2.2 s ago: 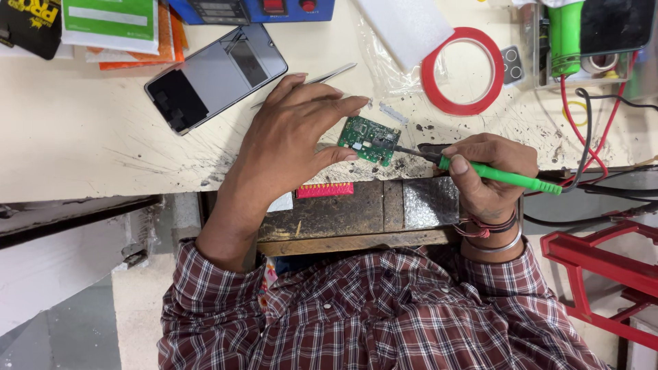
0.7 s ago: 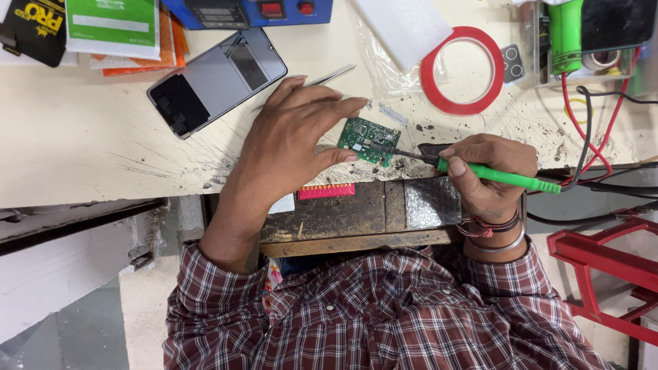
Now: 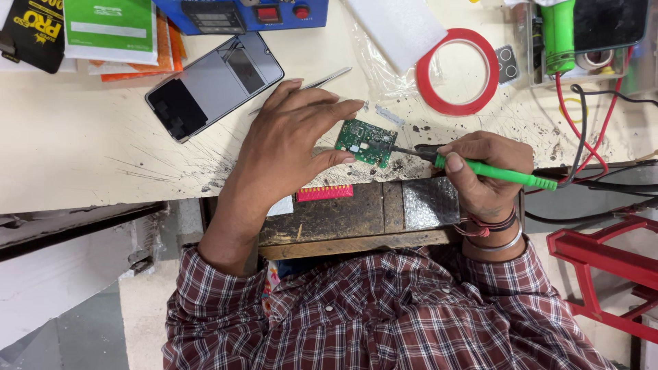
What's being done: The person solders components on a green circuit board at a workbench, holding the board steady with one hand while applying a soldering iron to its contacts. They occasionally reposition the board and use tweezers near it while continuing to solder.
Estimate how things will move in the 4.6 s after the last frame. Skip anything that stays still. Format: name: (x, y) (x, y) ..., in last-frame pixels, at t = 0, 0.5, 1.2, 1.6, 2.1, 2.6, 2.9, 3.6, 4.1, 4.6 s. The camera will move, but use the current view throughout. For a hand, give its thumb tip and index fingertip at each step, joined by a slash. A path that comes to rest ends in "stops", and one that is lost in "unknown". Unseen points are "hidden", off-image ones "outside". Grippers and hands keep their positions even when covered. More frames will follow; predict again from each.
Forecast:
green-handled soldering iron: (475, 166) (473, 170) (476, 168) (476, 169) (488, 164) (498, 168) (492, 166) (492, 165) (490, 164) (482, 164)
right hand: (450, 153)/(452, 156) (450, 154)/(452, 156) (450, 153)/(453, 155) (451, 153)/(453, 155) (483, 147)/(476, 147) (493, 148)/(486, 153) (488, 147)/(482, 153) (486, 145)/(478, 151) (485, 145)/(479, 151) (477, 142)/(469, 149)

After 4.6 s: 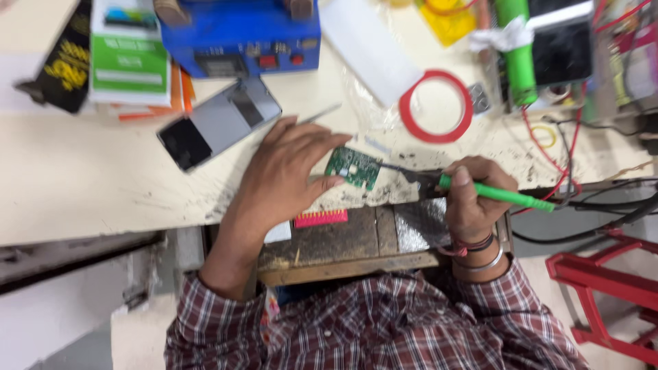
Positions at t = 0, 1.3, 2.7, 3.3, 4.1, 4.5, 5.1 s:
green-handled soldering iron: (469, 187) (444, 160) (436, 173) (443, 175) stops
left hand: (342, 185)/(346, 138) (337, 168)/(341, 125) (332, 177)/(338, 135) (336, 177)/(340, 131) (338, 174)/(342, 131) (350, 179)/(354, 145) (416, 282)/(426, 282)
right hand: (462, 167)/(456, 174) (438, 144)/(428, 153) (429, 157)/(423, 165) (435, 157)/(429, 164) stops

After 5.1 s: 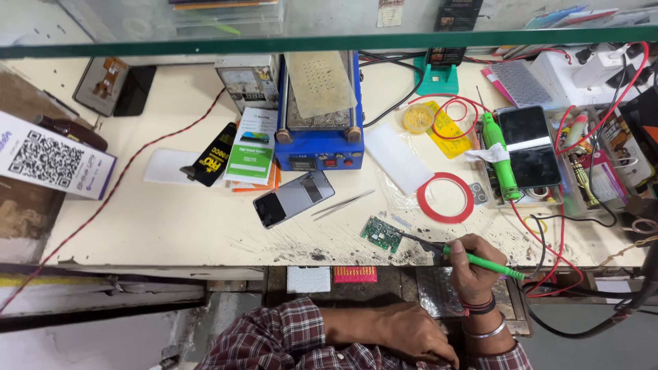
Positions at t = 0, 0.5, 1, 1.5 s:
green-handled soldering iron: (466, 256) (472, 251) (469, 266) (468, 273)
left hand: (445, 365)/(455, 366) (396, 243)/(405, 221) (368, 256)/(393, 217) (358, 250)/(380, 213)
right hand: (457, 238)/(454, 246) (463, 233)/(460, 243) (459, 247)/(457, 254) (458, 255)/(459, 261)

